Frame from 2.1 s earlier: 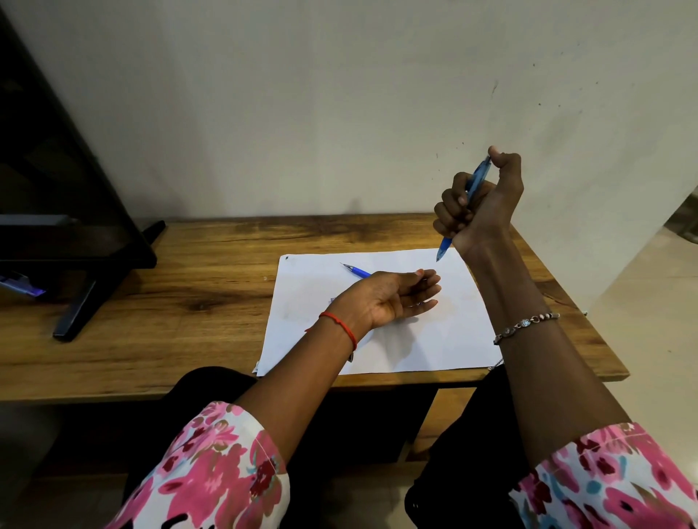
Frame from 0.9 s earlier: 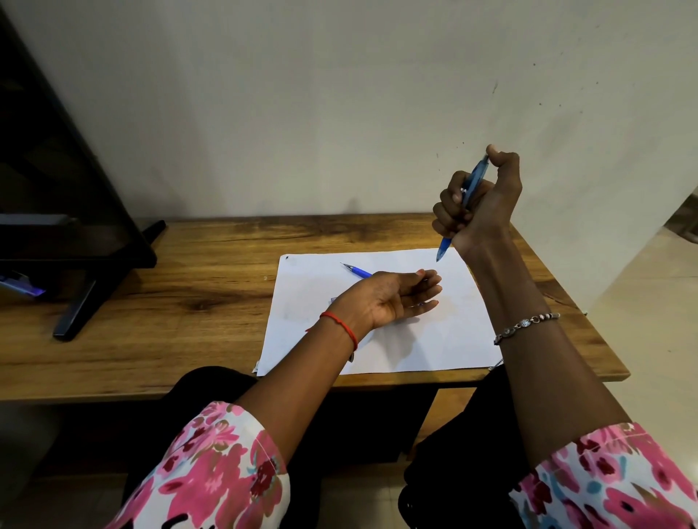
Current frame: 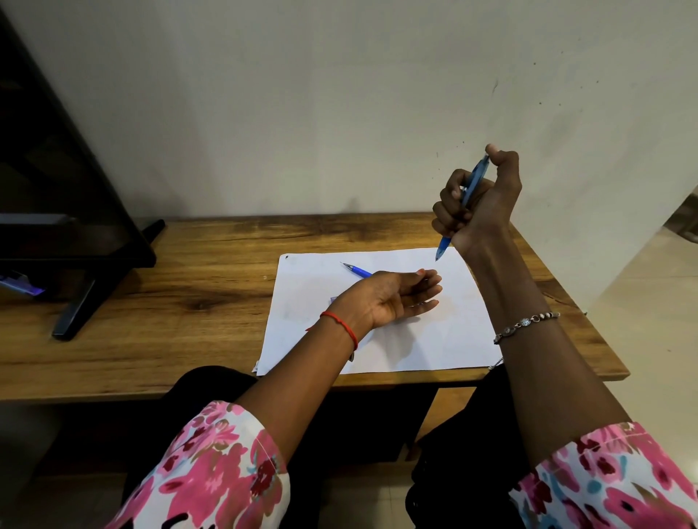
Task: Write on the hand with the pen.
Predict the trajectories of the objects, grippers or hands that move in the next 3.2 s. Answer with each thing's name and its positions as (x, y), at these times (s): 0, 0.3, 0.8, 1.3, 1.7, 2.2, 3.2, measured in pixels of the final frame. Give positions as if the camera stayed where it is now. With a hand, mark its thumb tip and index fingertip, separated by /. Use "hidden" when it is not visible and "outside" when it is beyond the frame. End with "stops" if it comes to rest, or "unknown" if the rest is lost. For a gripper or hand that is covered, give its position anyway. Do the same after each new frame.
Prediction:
light blue mechanical pencil: (462, 206) (464, 206) (465, 206) (466, 204) (441, 209) (414, 209) (436, 282)
left hand: (421, 279)/(433, 282) (422, 279)/(434, 283) (421, 280)/(435, 283) (428, 277)/(437, 276) (415, 240)/(418, 235) (383, 216)/(391, 213) (368, 242)/(369, 246)
right hand: (484, 150)/(457, 198) (485, 151)/(455, 197) (491, 150)/(452, 196) (502, 152)/(457, 195) (491, 176)/(451, 202) (454, 191)/(436, 197) (434, 290)/(442, 271)

